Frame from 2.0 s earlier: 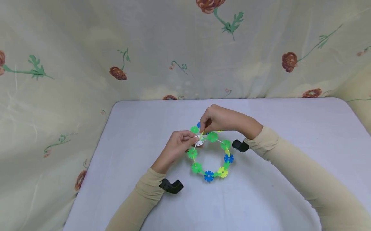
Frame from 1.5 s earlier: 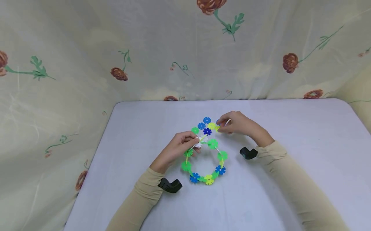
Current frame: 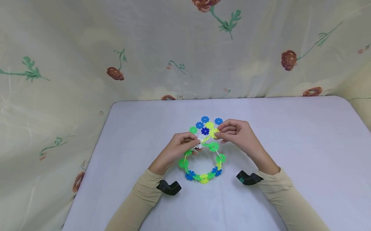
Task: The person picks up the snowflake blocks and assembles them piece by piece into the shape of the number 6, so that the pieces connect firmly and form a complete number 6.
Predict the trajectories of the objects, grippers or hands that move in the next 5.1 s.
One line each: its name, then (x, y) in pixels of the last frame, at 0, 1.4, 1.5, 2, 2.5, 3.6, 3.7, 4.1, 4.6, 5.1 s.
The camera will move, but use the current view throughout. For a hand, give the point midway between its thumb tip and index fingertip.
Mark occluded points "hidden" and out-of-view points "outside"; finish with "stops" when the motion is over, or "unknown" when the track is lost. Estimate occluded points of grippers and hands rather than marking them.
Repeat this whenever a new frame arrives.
blue snowflake block: (219, 121) (219, 121) (219, 121) (219, 121) (219, 121) (220, 120) (221, 123) (221, 129) (222, 130) (220, 134)
right hand: (218, 131) (217, 134) (217, 136) (218, 139) (216, 136) (221, 122) (222, 123) (223, 127) (225, 128) (222, 132)

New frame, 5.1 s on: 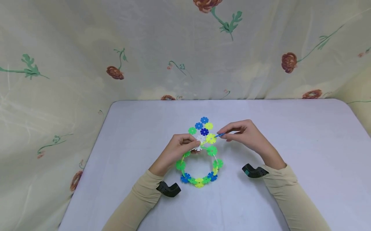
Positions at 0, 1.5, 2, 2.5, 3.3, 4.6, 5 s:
yellow snowflake block: (210, 139) (209, 134) (209, 136) (202, 144) stops
blue snowflake block: (220, 135) (216, 130) (216, 132) (208, 138) (204, 138) stops
right hand: (222, 133) (218, 134) (214, 139) (208, 143) (211, 126) (217, 127) (214, 128)

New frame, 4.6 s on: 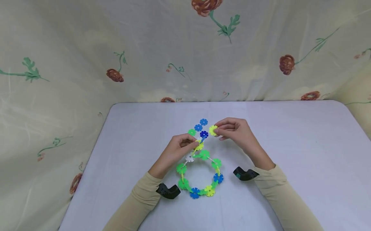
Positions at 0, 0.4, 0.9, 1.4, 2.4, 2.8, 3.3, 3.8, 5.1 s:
snowflake block ring assembly: (200, 171) (200, 171) (200, 170) (196, 169) (192, 169) (198, 161) (203, 162) (202, 168) (202, 169)
yellow snowflake block: (199, 146) (200, 147) (201, 147) (199, 147) (196, 148) (194, 140) (193, 142) (188, 148) (188, 149)
blue snowflake block: (202, 141) (204, 140) (204, 140) (203, 141) (200, 142) (195, 132) (194, 135) (190, 141) (189, 142)
yellow snowflake block: (213, 130) (210, 132) (209, 133) (208, 134) (204, 136) (198, 125) (196, 128) (192, 134) (191, 134)
left hand: (202, 142) (203, 142) (203, 143) (203, 142) (200, 142) (196, 136) (195, 134) stops
right hand: (217, 128) (213, 130) (212, 131) (211, 132) (208, 134) (203, 135) (202, 147) (199, 154) (208, 135)

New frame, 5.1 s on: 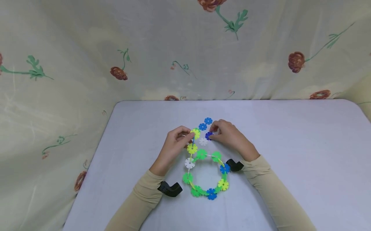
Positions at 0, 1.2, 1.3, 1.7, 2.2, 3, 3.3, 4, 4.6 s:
snowflake block ring assembly: (206, 169) (206, 171) (206, 171) (207, 174) (205, 177) (203, 174) stops
blue snowflake block: (193, 141) (196, 144) (196, 144) (196, 146) (197, 148) (196, 145) stops
yellow snowflake block: (195, 133) (198, 136) (198, 136) (200, 139) (201, 141) (200, 138) stops
left hand: (197, 133) (200, 136) (200, 136) (203, 138) (204, 139) (202, 136) stops
right hand: (212, 134) (212, 133) (212, 133) (211, 136) (211, 137) (212, 140) (211, 141) (207, 141) (211, 141)

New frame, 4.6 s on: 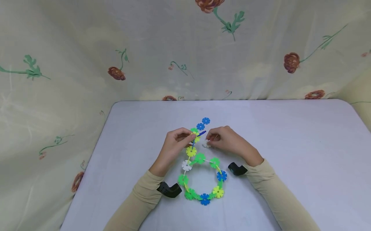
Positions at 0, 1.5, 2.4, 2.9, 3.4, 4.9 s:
yellow snowflake block: (191, 151) (190, 153) (188, 154) (187, 149) (186, 152) (184, 159)
blue snowflake block: (193, 144) (192, 145) (191, 147) (189, 142) (187, 145) (184, 152)
yellow snowflake block: (195, 137) (196, 138) (195, 140) (192, 136) (190, 139) (185, 145)
dark blue snowflake block: (201, 133) (202, 136) (201, 138) (197, 131) (194, 134) (189, 139)
white snowflake block: (206, 142) (210, 133) (208, 134) (202, 127) (200, 129) (195, 133)
right hand: (209, 141) (213, 129) (210, 130) (206, 144) (207, 156) (206, 130)

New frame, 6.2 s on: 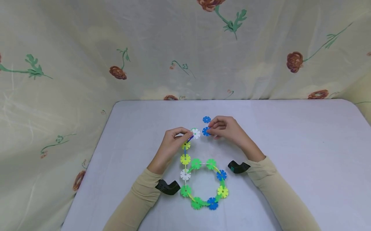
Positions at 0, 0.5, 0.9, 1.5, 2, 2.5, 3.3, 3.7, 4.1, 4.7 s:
green snowflake block: (194, 130) (194, 130) (194, 130) (194, 130) (194, 130) (194, 130) (194, 130) (195, 129) (197, 131) (206, 138)
right hand: (210, 129) (210, 131) (208, 134) (207, 136) (206, 137) (205, 135) (203, 132) (199, 130) (200, 132) (208, 136)

